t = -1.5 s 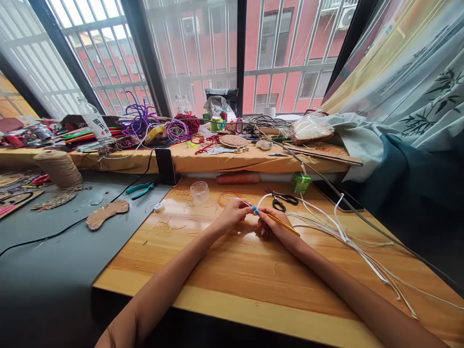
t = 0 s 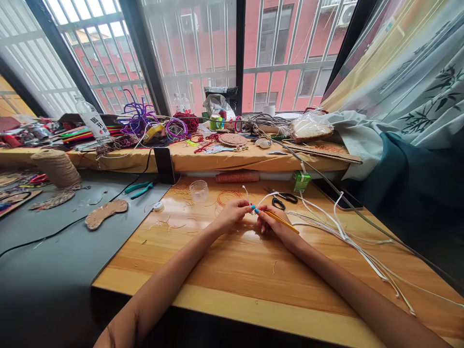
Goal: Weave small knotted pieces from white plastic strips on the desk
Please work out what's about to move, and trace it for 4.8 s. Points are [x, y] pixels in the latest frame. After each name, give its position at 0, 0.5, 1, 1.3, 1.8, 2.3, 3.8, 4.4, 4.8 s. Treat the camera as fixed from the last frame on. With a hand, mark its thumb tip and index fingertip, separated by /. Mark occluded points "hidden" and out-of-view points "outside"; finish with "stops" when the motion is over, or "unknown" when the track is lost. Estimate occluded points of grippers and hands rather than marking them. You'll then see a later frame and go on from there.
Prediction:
right hand: [257, 210]/[255, 212] [258, 209]/[257, 213] [256, 210]/[258, 215] [257, 210]/[257, 217] [258, 208]/[256, 215] [258, 209]/[257, 217] [255, 215]/[252, 223] stops

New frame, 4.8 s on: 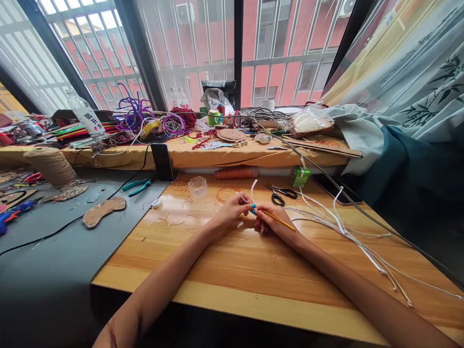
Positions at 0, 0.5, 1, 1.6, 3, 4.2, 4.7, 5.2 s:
yellow tweezers: [278, 220] [279, 222] [280, 219] [277, 225] [240, 236] stops
left hand: [256, 205]/[250, 205] [258, 207]/[250, 206] [244, 193]/[242, 181] [249, 201]/[254, 202] [257, 200]/[255, 201] [220, 195]/[218, 197] [221, 196]/[220, 197] [222, 191]/[225, 189]
right hand: [255, 210]/[252, 217] [254, 212]/[252, 218] [255, 210]/[253, 216] [261, 207]/[258, 205] [258, 207]/[250, 204] [258, 206]/[253, 208] [260, 205]/[255, 205] [259, 205]/[254, 204]

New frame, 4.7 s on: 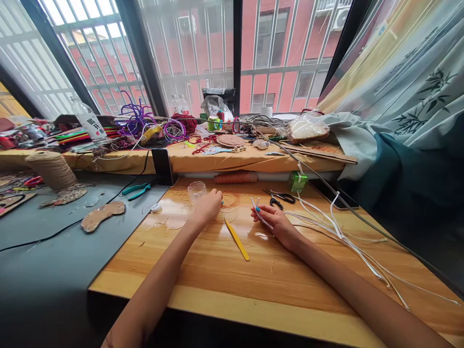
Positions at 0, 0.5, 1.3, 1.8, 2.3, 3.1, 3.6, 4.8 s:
thin orange wire piece: hidden [225, 193] [242, 193] [251, 206] [252, 208] hidden hidden hidden
left hand: [220, 201]/[219, 201] [221, 195]/[224, 194] [240, 192]/[241, 192] [248, 205]/[247, 208] [250, 207]/[253, 204] [251, 208]/[255, 203] [251, 209]/[254, 206] [258, 217]/[266, 216]
right hand: [257, 209]/[253, 209] [257, 210]/[252, 209] [253, 214]/[245, 217] [256, 210]/[251, 210] [254, 210]/[250, 214] [253, 214]/[250, 222] [253, 215]/[252, 223] [253, 219]/[249, 226]

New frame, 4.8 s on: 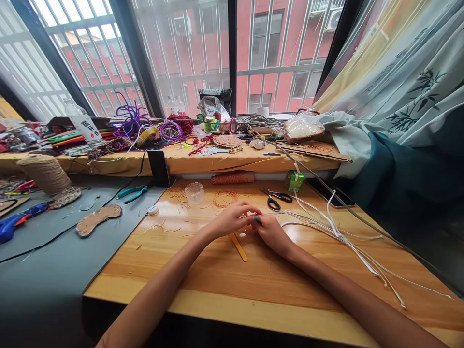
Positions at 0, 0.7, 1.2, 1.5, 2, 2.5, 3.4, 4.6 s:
left hand: [255, 217]/[263, 215] [253, 210]/[255, 210] [254, 209]/[252, 209] [255, 210]/[254, 209] [247, 210]/[245, 215] [258, 221]/[262, 222] [254, 213]/[253, 215] [250, 214]/[249, 218]
right hand: [251, 219]/[247, 227] [254, 212]/[250, 219] [255, 208]/[253, 219] [257, 205]/[257, 218] [254, 213]/[262, 227] [258, 207]/[262, 221] stops

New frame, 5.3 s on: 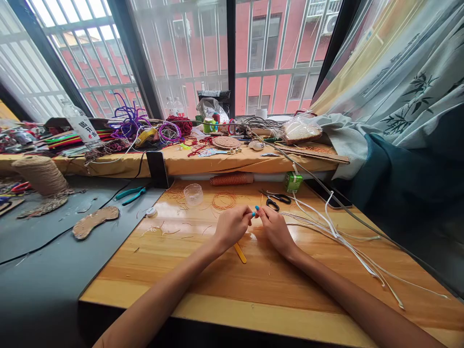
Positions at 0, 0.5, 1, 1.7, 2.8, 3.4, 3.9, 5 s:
knotted white plastic strip: [254, 214] [254, 216] [253, 215] [257, 204] [256, 203] [262, 213] [266, 210] [244, 186]
thin orange wire piece: hidden hidden [253, 199] [256, 192] [255, 192] [251, 196] [249, 186] hidden
left hand: [251, 214]/[252, 220] [250, 218]/[254, 219] [253, 218]/[249, 223] [256, 208]/[254, 213] [255, 207]/[256, 210] [257, 211]/[260, 213] [259, 207]/[261, 208] [240, 190]/[241, 193]
right hand: [258, 207]/[256, 219] [256, 210]/[258, 223] [257, 212]/[257, 219] [259, 201]/[259, 209] [258, 200]/[257, 206] [257, 200]/[257, 203] [262, 198]/[263, 202] [252, 207]/[250, 211]

